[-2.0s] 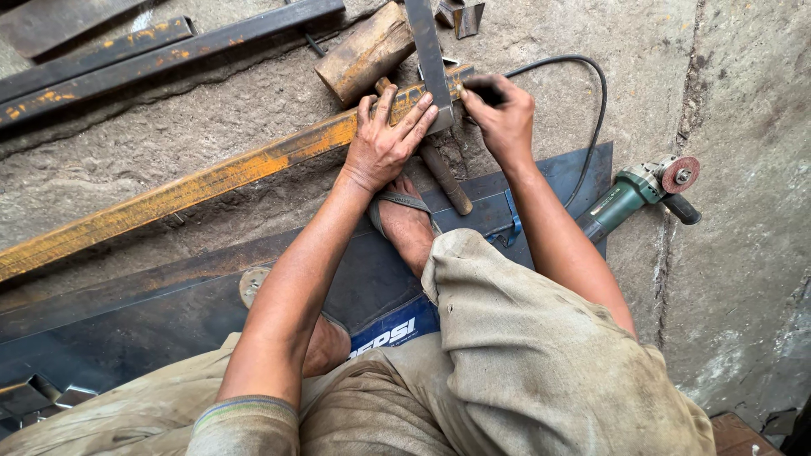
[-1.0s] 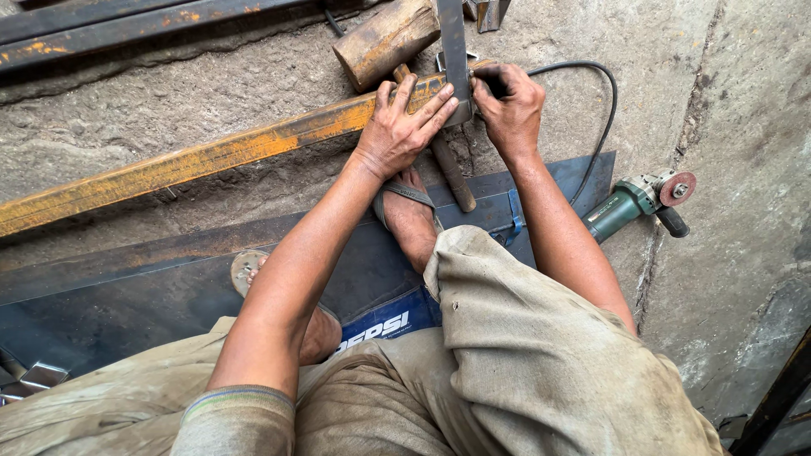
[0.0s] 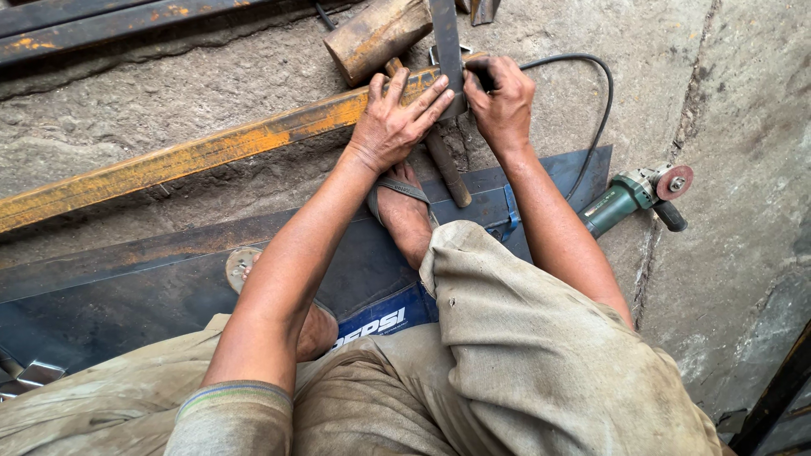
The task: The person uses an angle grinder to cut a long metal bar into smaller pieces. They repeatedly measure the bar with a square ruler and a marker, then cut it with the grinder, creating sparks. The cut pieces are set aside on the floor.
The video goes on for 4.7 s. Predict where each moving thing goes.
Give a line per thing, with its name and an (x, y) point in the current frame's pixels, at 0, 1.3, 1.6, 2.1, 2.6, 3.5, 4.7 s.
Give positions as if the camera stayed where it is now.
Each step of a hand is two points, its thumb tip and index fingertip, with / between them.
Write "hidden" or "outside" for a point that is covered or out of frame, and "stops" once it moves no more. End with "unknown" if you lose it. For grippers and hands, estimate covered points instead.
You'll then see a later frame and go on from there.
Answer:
long rusty yellow metal bar: (241, 141) (242, 134) (236, 136) (239, 135) (236, 136) (221, 150) (234, 144)
metal square ruler: (447, 53) (445, 46) (443, 45) (449, 46) (445, 47) (538, 104) (449, 47)
small white chalk marker: (465, 72) (468, 64) (462, 64) (463, 67) (464, 71) (540, 151) (465, 125)
left hand: (425, 117)/(451, 90) (427, 113)/(446, 85) (426, 115)/(446, 84) (427, 114)/(447, 83) (427, 113)/(447, 84) (371, 134)/(336, 103) (426, 139)/(453, 114)
right hand: (467, 72)/(472, 66) (472, 62)/(475, 55) (463, 65)/(468, 56) (472, 96)/(473, 91) (463, 66)/(466, 60) (536, 155)/(543, 146) (466, 131)/(471, 120)

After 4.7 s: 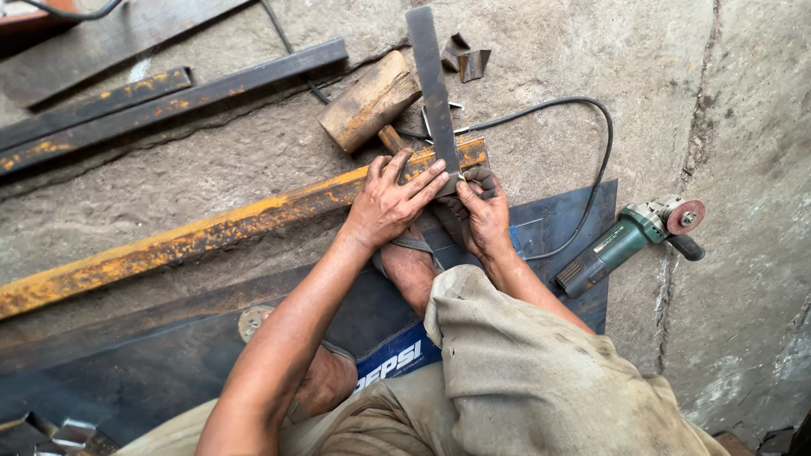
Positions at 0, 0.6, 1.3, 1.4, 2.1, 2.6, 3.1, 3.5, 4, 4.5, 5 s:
long rusty yellow metal bar: (243, 223) (259, 213) (252, 216) (251, 216) (253, 214) (245, 219) (252, 216) stops
metal square ruler: (437, 111) (435, 109) (435, 105) (434, 105) (437, 111) (434, 110) (439, 113) (416, 126) (452, 162) stops
small white chalk marker: (460, 179) (457, 174) (460, 146) (459, 146) (458, 147) (457, 148) (458, 166) (459, 179) (505, 177) stops
left hand: (422, 198)/(446, 175) (423, 193)/(443, 169) (421, 193)/(441, 169) (420, 193)/(439, 170) (420, 194)/(440, 171) (421, 196)/(438, 172) (423, 193)/(441, 168) (434, 204)/(443, 177) (431, 166)/(435, 135) (435, 162)/(442, 132) (436, 159)/(443, 130)
right hand: (461, 185)/(465, 173) (459, 183)/(463, 172) (466, 148)/(467, 141) (463, 148)/(465, 140) (476, 182)/(476, 171) (462, 151)/(462, 137) (470, 188)/(474, 179) (460, 190)/(464, 181) (509, 181)/(513, 170) stops

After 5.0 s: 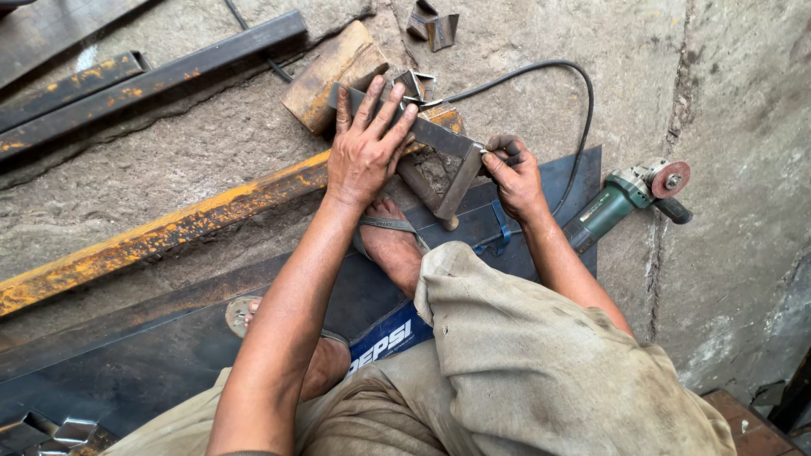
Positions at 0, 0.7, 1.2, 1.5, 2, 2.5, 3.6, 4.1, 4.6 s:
metal square ruler: (431, 134) (405, 147) (374, 172) (371, 171) (375, 170) stops
small white chalk marker: (482, 149) (512, 123) (443, 110) (432, 112) (446, 111) (461, 109) hidden hidden (489, 135)
right hand: (487, 155)/(489, 145) (513, 128)/(515, 120) (445, 111)/(446, 100) (435, 113)/(434, 102) (450, 123)/(449, 107) (465, 109)/(461, 96) (492, 133)/(489, 120) (436, 117)/(436, 103) (494, 142)/(494, 129)

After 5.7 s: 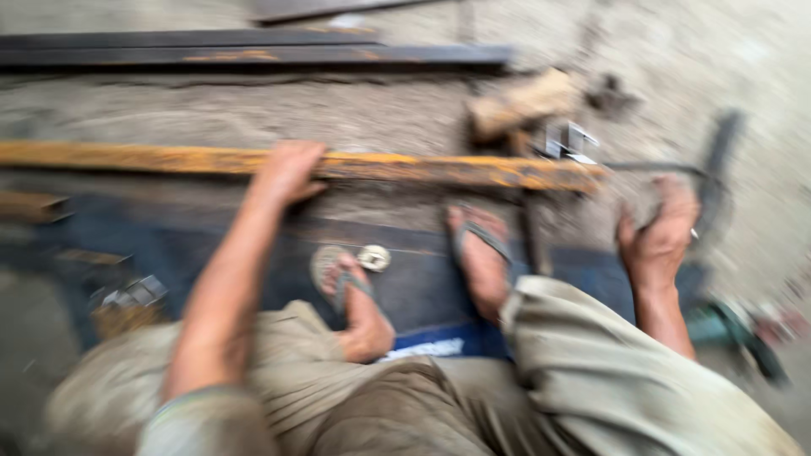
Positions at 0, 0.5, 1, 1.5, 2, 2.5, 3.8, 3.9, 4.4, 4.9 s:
long rusty yellow metal bar: (298, 162) (314, 158) (348, 102) (383, 73) (386, 93) (391, 100) (503, 205) stops
small white chalk marker: (693, 233) (684, 238) (676, 243) (667, 247) (667, 247) (667, 247) (667, 247) hidden hidden hidden
wooden mallet: (522, 108) (522, 108) (522, 108) (522, 108) (506, 140) (508, 162) (564, 168) stops
green angle grinder: (720, 327) (720, 327) (720, 327) (720, 327) (720, 327) (720, 327) (742, 326) (777, 316) (775, 325) (743, 310)
left hand: (327, 187)/(328, 150) (351, 158)/(357, 155) (368, 85)/(378, 85) (350, 66)/(369, 49) (432, 141)/(435, 114) (418, 135)/(421, 123) (469, 194)/(487, 164) (569, 242)/(580, 206) (665, 382)/(674, 321) (621, 359)/(631, 308)
right hand: (624, 212)/(646, 189) (535, 221)/(550, 189) (507, 216)/(528, 180) (525, 180)/(553, 144) (502, 247)/(523, 230) (495, 257)/(517, 248) (694, 291)/(699, 275) (705, 287)/(710, 269) (768, 331)/(727, 286) (732, 292)/(709, 278)

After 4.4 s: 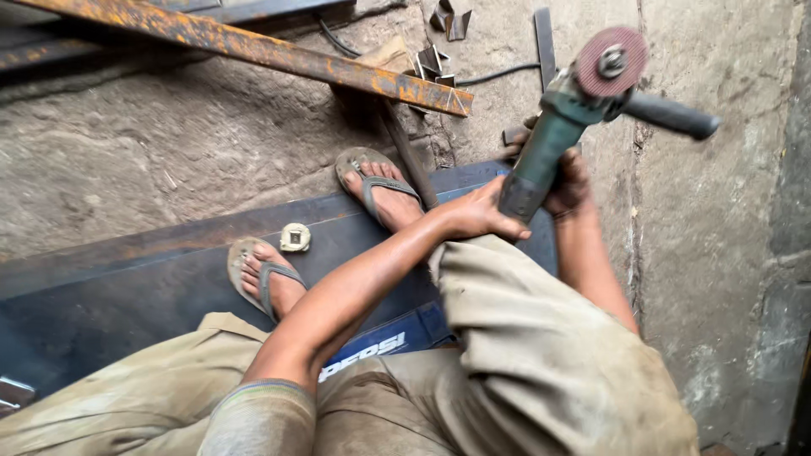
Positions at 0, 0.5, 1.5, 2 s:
long rusty yellow metal bar: (260, 49) (260, 49) (225, 48) (219, 58)
green angle grinder: (558, 133) (547, 138) (516, 157) (526, 166)
left hand: (522, 235)/(521, 182) (492, 235)/(487, 186) (315, 72)/(328, 60) (303, 69)/(305, 69)
right hand: (563, 144)/(532, 123) (542, 131)/(529, 128) (507, 177)/(529, 154) (491, 162)/(516, 136)

